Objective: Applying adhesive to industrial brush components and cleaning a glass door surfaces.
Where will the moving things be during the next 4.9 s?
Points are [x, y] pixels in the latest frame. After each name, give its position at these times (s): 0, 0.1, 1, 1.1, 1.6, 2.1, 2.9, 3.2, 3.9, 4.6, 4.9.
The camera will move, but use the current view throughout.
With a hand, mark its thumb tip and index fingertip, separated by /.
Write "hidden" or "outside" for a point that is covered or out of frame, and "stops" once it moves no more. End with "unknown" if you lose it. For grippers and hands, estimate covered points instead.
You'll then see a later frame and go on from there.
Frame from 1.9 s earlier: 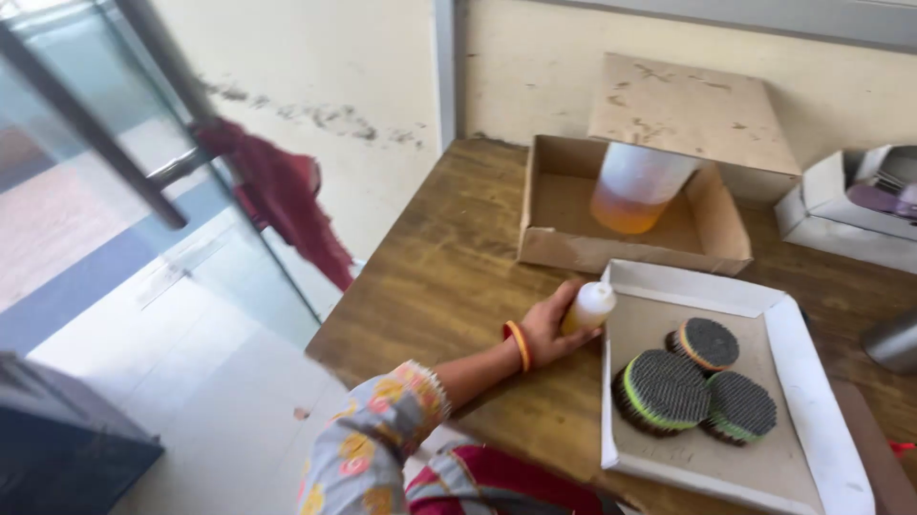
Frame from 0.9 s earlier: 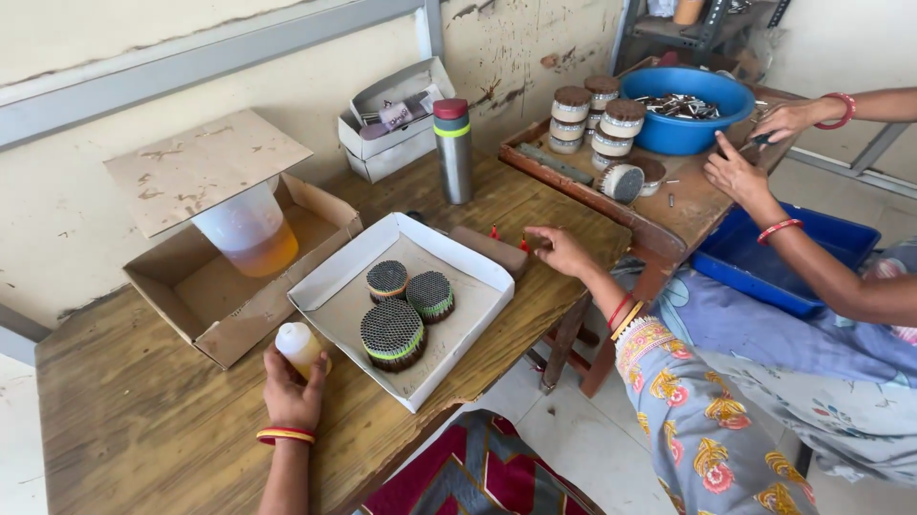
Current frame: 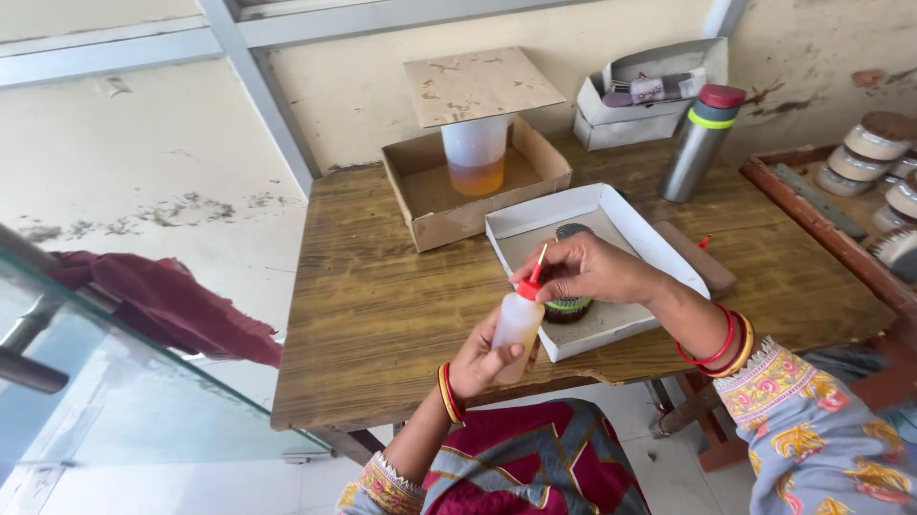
translucent glue squeeze bottle: [516, 332] [511, 346] [525, 341] [522, 347] [540, 382] [542, 365] [539, 359] [531, 346] [536, 373] [535, 388] [527, 349]
red nozzle cap: [530, 285] [525, 298] [537, 300] [540, 297] [555, 325] [541, 307] [552, 299] [550, 305] [545, 321] [540, 338] [527, 314]
left hand: [519, 347]/[530, 311] [515, 355]/[529, 324] [543, 360]/[547, 338] [538, 355]/[549, 333] [519, 371]/[574, 378] [546, 367]/[573, 348] [543, 362]/[570, 344] [553, 365]/[555, 340] [540, 376]/[564, 354] [542, 381]/[560, 365] [545, 350]/[534, 328]
right hand: [540, 294]/[523, 279] [532, 308]/[519, 296] [538, 322]/[533, 304] [542, 317]/[534, 300] [567, 337]/[542, 327] [555, 314]/[529, 298] [564, 303]/[540, 296] [539, 336]/[539, 313] [548, 340]/[524, 331] [537, 336]/[512, 334] [525, 312]/[510, 301]

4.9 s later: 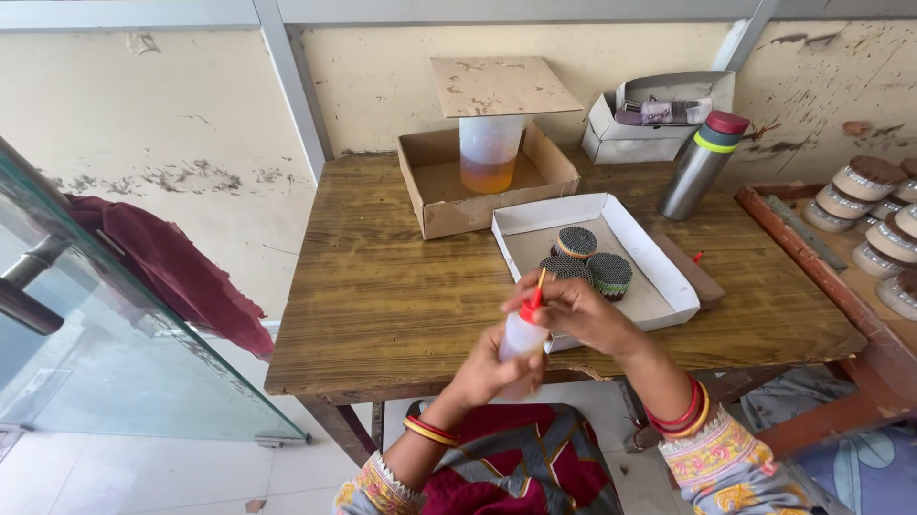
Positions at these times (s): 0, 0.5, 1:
translucent glue squeeze bottle: [521, 348] [531, 380] [512, 342]
red nozzle cap: [532, 309] [544, 329] [519, 309]
left hand: [539, 351]/[531, 329] [543, 374]/[559, 364] [533, 357]/[530, 336]
right hand: [528, 309]/[514, 298] [543, 321]/[513, 321] [520, 322]/[503, 321]

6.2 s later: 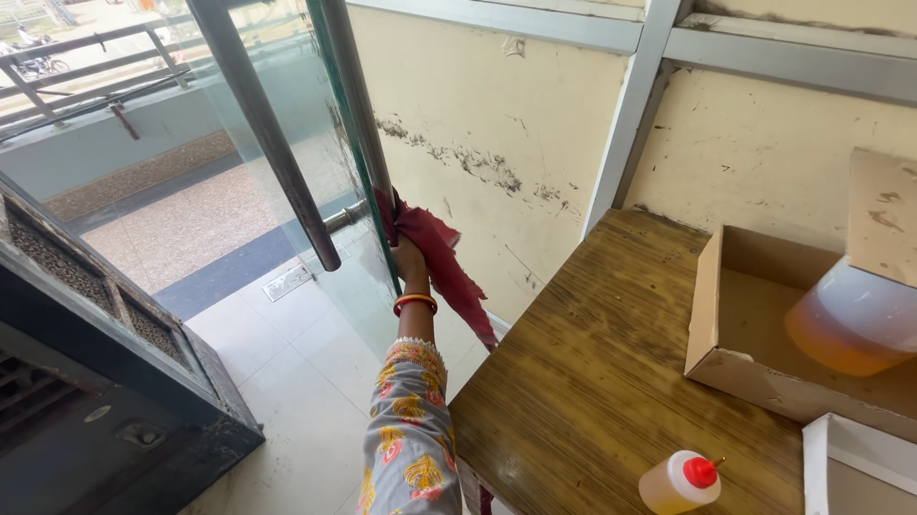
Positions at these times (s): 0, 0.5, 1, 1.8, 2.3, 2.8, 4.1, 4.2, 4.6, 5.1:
maroon cloth rag: [441, 260] [444, 266] [436, 250] [413, 237] [407, 240] [404, 396] [438, 492] [449, 444] [681, 434] outside
left hand: [397, 230]/[392, 238] [412, 227]/[410, 218] [419, 224]/[425, 218] [422, 230]/[420, 223] [420, 261]/[416, 251] [414, 470]/[414, 472] [438, 303]/[408, 283] [446, 267]/[426, 249] [534, 382]/[563, 356] outside

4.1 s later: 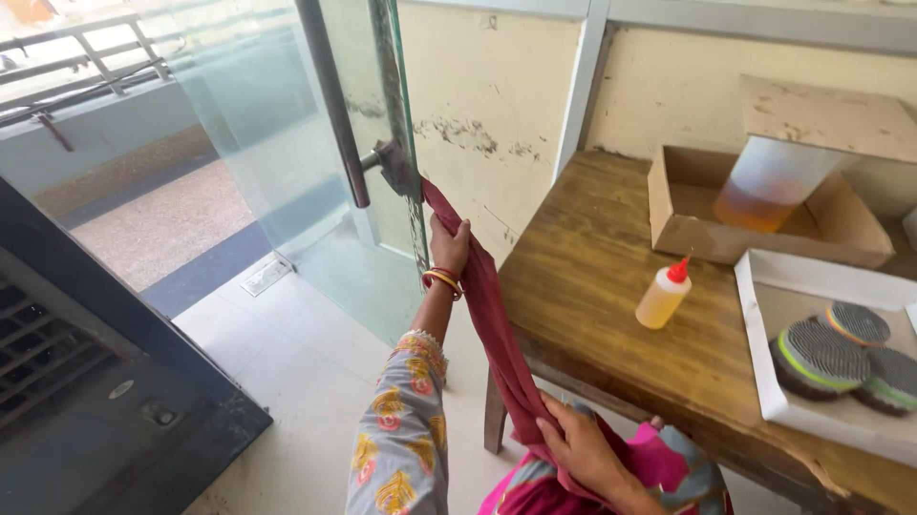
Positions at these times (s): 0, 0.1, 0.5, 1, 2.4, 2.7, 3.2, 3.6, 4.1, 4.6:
translucent glue squeeze bottle: [662, 299] [662, 299] [662, 299] [662, 299] [662, 299] [662, 299] [662, 299] [647, 302] [610, 338] [661, 489]
red nozzle cap: [678, 270] [678, 270] [678, 270] [678, 270] [678, 270] [678, 270] [678, 270] [668, 284] [644, 363] outside
maroon cloth rag: [499, 336] [502, 304] [686, 238] [555, 429] outside stops
medium green-banded brush bundle: [890, 381] [890, 381] [890, 381] [890, 381] outside [724, 506] [716, 364] [715, 373] [692, 411] outside
left hand: [463, 217]/[433, 205] [467, 186]/[446, 174] [586, 195]/[610, 161] [470, 408]/[483, 395] outside [627, 371]/[651, 376] [612, 297]/[667, 308] [613, 297]/[645, 295] [564, 330]/[608, 329] [622, 470]/[651, 475]
right hand: [539, 420]/[534, 389] [540, 417]/[539, 379] [554, 443]/[553, 409] outside/[624, 505] outside [688, 512]/[760, 476] [695, 381]/[684, 346] [695, 390]/[694, 353] [698, 438]/[703, 383] outside

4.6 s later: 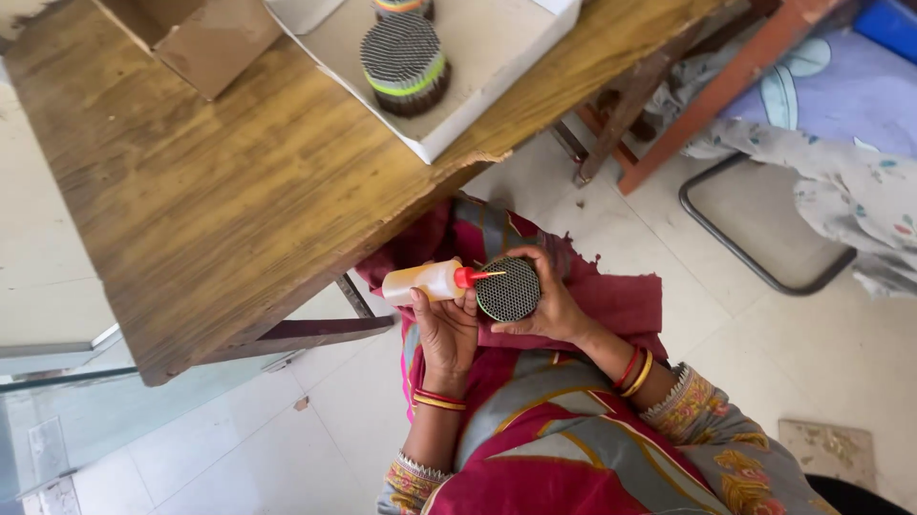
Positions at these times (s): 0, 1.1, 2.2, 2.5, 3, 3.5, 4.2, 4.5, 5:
translucent glue squeeze bottle: [423, 283] [429, 316] [485, 357] [493, 359] [495, 360] [496, 361] [500, 366] stops
red nozzle cap: [467, 278] [475, 296] [512, 306] [515, 306] stops
left hand: [409, 293]/[430, 264] [452, 319]/[437, 293] [520, 335]/[491, 307] [527, 335]/[497, 307] [525, 334]/[499, 306] [525, 335]/[498, 306] [528, 340]/[502, 311] stops
right hand: [497, 332]/[507, 250] [491, 324]/[491, 258] [492, 330]/[486, 272] stops

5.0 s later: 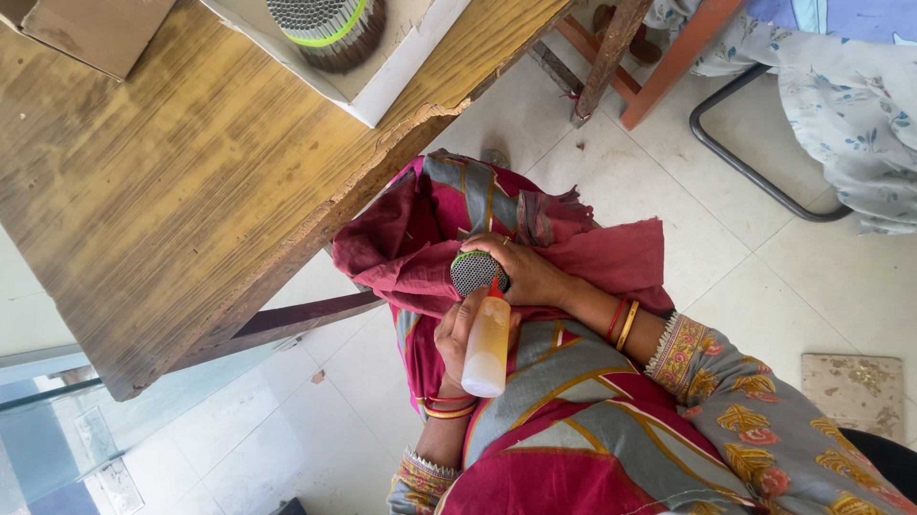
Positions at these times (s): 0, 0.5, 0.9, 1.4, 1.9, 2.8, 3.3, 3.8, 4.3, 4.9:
translucent glue squeeze bottle: [487, 346] [485, 345] [484, 350] [486, 349] [488, 350] [493, 358] [502, 336] [514, 276] [513, 270] [497, 292]
red nozzle cap: [494, 290] [494, 289] [496, 295] [497, 294] [498, 295] [504, 299] [522, 279] [551, 236] [553, 232] [537, 248]
medium green-banded brush bundle: [479, 273] [479, 274] [480, 272] [479, 271] [480, 271] [484, 266] [503, 244] [537, 218] [537, 211] [529, 241]
left hand: [518, 315]/[486, 286] [518, 313]/[485, 285] [518, 316]/[489, 294] [522, 318]/[490, 291] [523, 320]/[492, 291] [528, 324]/[495, 289] [538, 312]/[515, 269] [556, 271]/[547, 225] [554, 268]/[549, 222] [544, 283]/[531, 238]
right hand: [482, 306]/[464, 250] [481, 306]/[464, 249] [481, 302]/[465, 248] [481, 300]/[466, 245] [481, 299]/[467, 244] [480, 292]/[474, 236] [493, 275]/[503, 212] [515, 241]/[549, 188] [521, 229]/[550, 181] [516, 267]/[537, 211]

